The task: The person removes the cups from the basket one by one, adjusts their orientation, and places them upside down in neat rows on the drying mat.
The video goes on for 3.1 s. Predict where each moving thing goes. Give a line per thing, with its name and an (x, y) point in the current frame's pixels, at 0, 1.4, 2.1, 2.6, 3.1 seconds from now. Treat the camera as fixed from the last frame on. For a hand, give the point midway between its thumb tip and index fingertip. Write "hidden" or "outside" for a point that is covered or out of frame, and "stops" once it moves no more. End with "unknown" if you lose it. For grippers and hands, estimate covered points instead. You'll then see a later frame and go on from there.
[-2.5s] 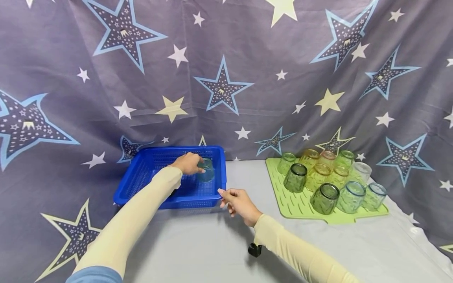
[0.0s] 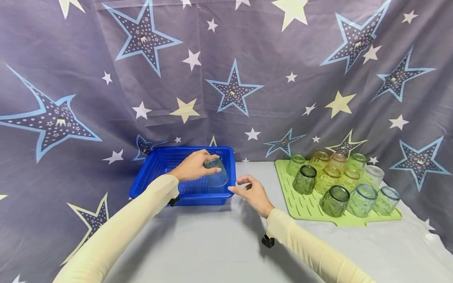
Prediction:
light green glass cup: (216, 173) (246, 175) (270, 177) (290, 184) (305, 191)
left hand: (215, 163) (223, 192) (225, 196) stops
right hand: (227, 183) (242, 176) (266, 175) (286, 181) (299, 191)

